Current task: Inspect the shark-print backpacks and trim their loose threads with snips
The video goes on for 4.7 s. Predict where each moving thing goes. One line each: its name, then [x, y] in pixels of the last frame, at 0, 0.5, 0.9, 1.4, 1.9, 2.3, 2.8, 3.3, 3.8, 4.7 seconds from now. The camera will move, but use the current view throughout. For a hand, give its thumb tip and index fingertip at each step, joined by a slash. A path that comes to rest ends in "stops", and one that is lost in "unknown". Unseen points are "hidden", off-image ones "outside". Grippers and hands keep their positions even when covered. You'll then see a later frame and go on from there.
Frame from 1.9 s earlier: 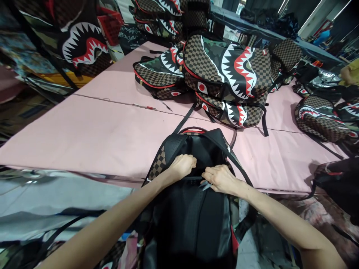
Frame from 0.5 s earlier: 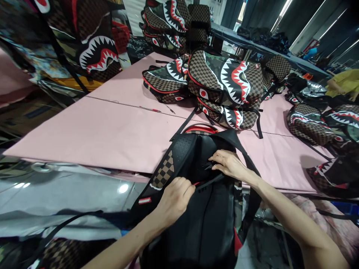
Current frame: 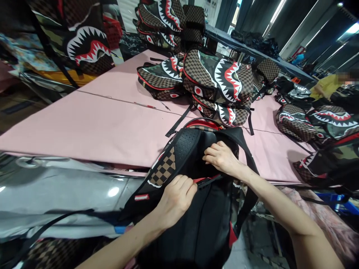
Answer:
shark-print checkered backpack: [192, 198] [204, 187] [209, 179] [209, 180] [208, 178] [207, 179] [207, 179] [207, 179] [206, 180] [193, 179]
left hand: [192, 187]/[196, 191] [205, 174]/[208, 178] [210, 168]/[213, 170] [210, 168]/[213, 171] [209, 168]/[211, 171] [210, 168]/[211, 172] [209, 168]/[210, 172] [209, 168]/[211, 171] [209, 168]/[211, 171] [183, 242]/[190, 232]
right hand: [205, 160]/[204, 160] [212, 157]/[211, 155] [214, 153]/[214, 152] [214, 154]/[215, 154] [215, 153]/[214, 150] [212, 154]/[214, 155] [212, 155]/[213, 156] [212, 154]/[213, 155] [212, 155]/[213, 156] [214, 215]/[214, 203]

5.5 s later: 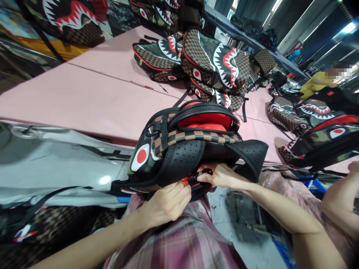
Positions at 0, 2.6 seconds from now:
right hand: [199, 177]/[197, 174] [209, 164]/[206, 164]

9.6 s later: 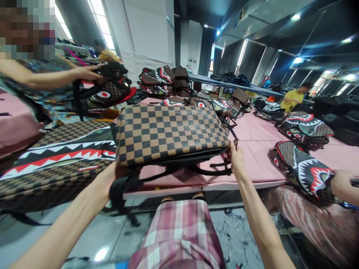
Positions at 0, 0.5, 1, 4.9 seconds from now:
shark-print checkered backpack: [173, 140] [168, 153] [181, 152] [183, 179]
small thread snips: [236, 143] [244, 155] [231, 140] [209, 184]
right hand: [231, 141]/[228, 153] [233, 149]/[237, 162] [225, 137]/[224, 144] [207, 183]/[205, 177]

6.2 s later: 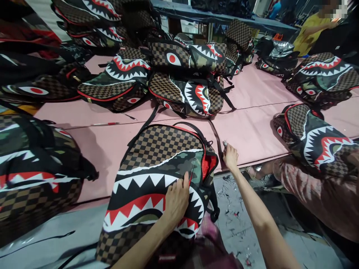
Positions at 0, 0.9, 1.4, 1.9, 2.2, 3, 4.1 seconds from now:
shark-print checkered backpack: [160, 191] [144, 209] [145, 210] [143, 222] [123, 237] [152, 215] [154, 205]
small thread snips: [225, 146] [224, 152] [224, 152] [224, 152] [224, 152] [224, 152] [238, 152]
left hand: [181, 189]/[186, 173] [171, 212]/[178, 191] [175, 207]/[180, 188] [95, 149]/[117, 155] [76, 245]/[73, 260] [156, 191]/[158, 193] [163, 158]/[167, 163]

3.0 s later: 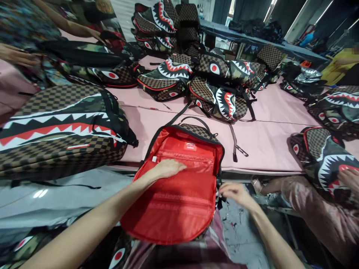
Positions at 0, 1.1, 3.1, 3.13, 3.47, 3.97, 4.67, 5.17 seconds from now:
shark-print checkered backpack: [178, 183] [182, 175] [202, 176] [197, 181] [197, 187] [198, 189] [221, 175] [217, 175]
small thread snips: [242, 151] [257, 152] hidden hidden hidden hidden [264, 149] [247, 178]
left hand: [185, 165]/[184, 168] [194, 142]/[195, 147] [184, 182]/[184, 193] [186, 183]/[183, 194] [190, 162]/[187, 162] [194, 166]/[192, 171] [186, 163]/[187, 163] [187, 159]/[184, 161]
right hand: [223, 189]/[219, 190] [257, 154]/[256, 155] [235, 169]/[223, 151] [235, 171]/[220, 153] [235, 176]/[216, 157] [221, 188]/[204, 175] [258, 145]/[253, 146] [256, 164]/[253, 158]

